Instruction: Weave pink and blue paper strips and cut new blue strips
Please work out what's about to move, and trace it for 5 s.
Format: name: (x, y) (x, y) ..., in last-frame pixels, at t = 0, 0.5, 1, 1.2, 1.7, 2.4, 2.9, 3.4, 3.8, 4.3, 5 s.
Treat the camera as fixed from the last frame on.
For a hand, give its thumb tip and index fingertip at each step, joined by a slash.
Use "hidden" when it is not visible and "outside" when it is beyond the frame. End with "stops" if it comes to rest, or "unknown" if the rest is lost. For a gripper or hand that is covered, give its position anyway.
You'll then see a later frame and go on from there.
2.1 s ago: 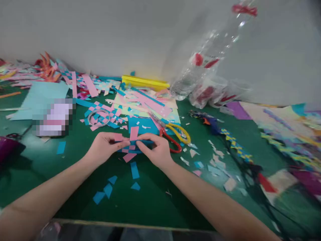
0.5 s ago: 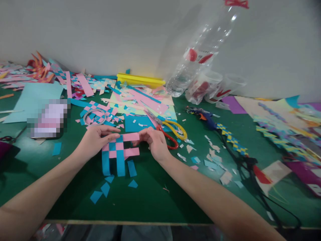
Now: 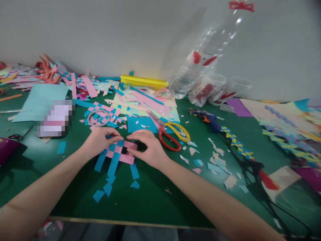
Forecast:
pink and blue woven paper piece: (116, 153) (119, 153) (114, 141) (112, 135) (119, 159) (115, 149) (118, 144) (122, 145) stops
thin tape roll: (99, 118) (99, 118) (99, 118) (99, 118) (99, 118) (99, 117) (104, 114) (115, 122) (115, 122) (114, 122) (122, 130)
short pink paper strip: hidden hidden (129, 155) (128, 152) (136, 134) stops
left hand: (123, 137)/(120, 141) (125, 140)/(124, 137) (117, 128)/(116, 129) (114, 124)/(113, 123) (128, 147)/(128, 145) (100, 123)/(99, 120) (106, 122)/(107, 122) (119, 133)/(121, 130) (120, 135)/(124, 131) (119, 133)/(122, 129) (129, 144)/(133, 139)
right hand: (128, 150)/(127, 141) (129, 148)/(128, 144) (135, 160)/(140, 162) (132, 161)/(135, 162) (143, 135)/(137, 136) (125, 161)/(125, 156) (127, 156)/(126, 151) (125, 164)/(122, 146) (127, 161)/(128, 141) (127, 159)/(124, 145) (133, 144)/(131, 147)

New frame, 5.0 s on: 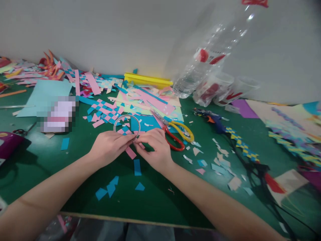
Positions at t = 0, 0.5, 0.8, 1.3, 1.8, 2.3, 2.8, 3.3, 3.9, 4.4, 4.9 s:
thin tape roll: (127, 127) (127, 129) (128, 131) (119, 122) (108, 112) stops
left hand: (132, 141)/(136, 137) (130, 143)/(133, 141) (132, 144)/(134, 144) (123, 134)/(127, 132) (115, 126)/(121, 116) (132, 148)/(135, 145) (129, 142)/(131, 143) (124, 133)/(126, 130) (118, 130)/(120, 128) (124, 139)/(124, 143) (127, 147)/(135, 141)
right hand: (136, 142)/(135, 145) (136, 141)/(137, 147) (137, 143)/(136, 148) (137, 151)/(136, 155) (140, 143)/(136, 145) (136, 144)/(144, 149) (135, 146)/(135, 145) (144, 138)/(143, 136) (138, 146)/(134, 137) (138, 146)/(136, 131) (135, 174)/(131, 157)

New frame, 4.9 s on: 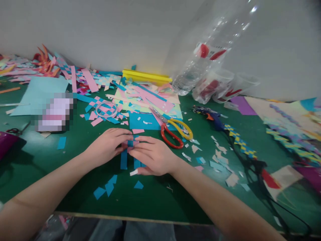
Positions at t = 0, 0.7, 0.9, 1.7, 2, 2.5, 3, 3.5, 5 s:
pink and blue woven paper piece: (129, 146) (128, 140) (126, 139) (131, 138) stops
left hand: (126, 146)/(134, 139) (122, 144)/(124, 142) (122, 142)/(124, 139) (127, 147)/(127, 147) (126, 145)/(127, 147) (124, 142)/(126, 143) (123, 141)/(125, 141) (124, 141)/(124, 142) (128, 147)/(128, 148)
right hand: (133, 173)/(129, 155) (130, 166)/(129, 148) (127, 162)/(128, 143) (144, 142)/(137, 131) (146, 137)/(141, 129) (133, 146)/(132, 146) (129, 145)/(128, 146) (134, 145)/(128, 146) (145, 134)/(134, 133)

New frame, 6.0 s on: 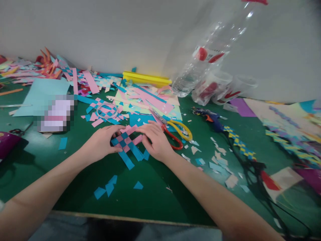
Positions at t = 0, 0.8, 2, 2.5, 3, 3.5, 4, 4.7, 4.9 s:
left hand: (121, 149)/(125, 129) (124, 145)/(137, 134) (126, 145)/(129, 139) (126, 140)/(129, 139) (129, 153)/(132, 136) (133, 154)/(132, 136) stops
right hand: (143, 135)/(134, 132) (137, 138)/(133, 132) (132, 146)/(131, 146) (133, 149)/(132, 148) (130, 144)/(132, 147) (130, 144)/(133, 149) (130, 146)/(130, 150) stops

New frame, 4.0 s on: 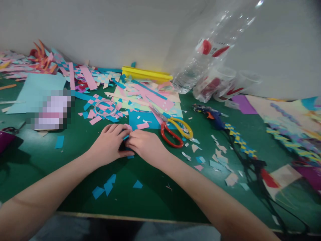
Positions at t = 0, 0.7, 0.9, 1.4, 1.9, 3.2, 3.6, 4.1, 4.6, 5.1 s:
left hand: (133, 153)/(131, 134) (132, 154)/(131, 133) (132, 154)/(131, 133) (133, 155)/(132, 133) (132, 155)/(132, 133) (132, 155)/(130, 133) (133, 155)/(130, 134) (131, 145)/(127, 138) (128, 146)/(125, 139) (124, 143)/(131, 134)
right hand: (129, 144)/(129, 149) (129, 143)/(127, 148) (129, 144)/(127, 147) (128, 146)/(130, 149) (128, 146)/(128, 147) (129, 137)/(132, 140) (130, 136)/(132, 138) (129, 137)/(131, 138) (129, 136)/(130, 136) (161, 120)/(152, 125)

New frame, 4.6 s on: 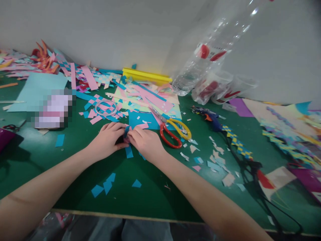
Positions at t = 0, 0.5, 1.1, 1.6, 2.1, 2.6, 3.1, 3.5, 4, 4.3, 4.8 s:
left hand: (128, 145)/(125, 138) (124, 142)/(131, 134) (124, 142)/(128, 133) (125, 143)/(129, 134) (130, 157)/(130, 135) (124, 137)/(128, 136) (122, 136)/(129, 137) (128, 149)/(131, 130) (124, 147)/(127, 127) (124, 147)/(127, 131) (123, 145)/(128, 126)
right hand: (129, 135)/(130, 136) (161, 121)/(152, 125) (136, 144)/(127, 140) (132, 145)/(126, 142) (132, 146)/(125, 145) (132, 153)/(126, 152) (147, 136)/(138, 140) (148, 129)/(140, 128) (145, 132)/(139, 130) (145, 130)/(140, 130) (145, 129)/(140, 126)

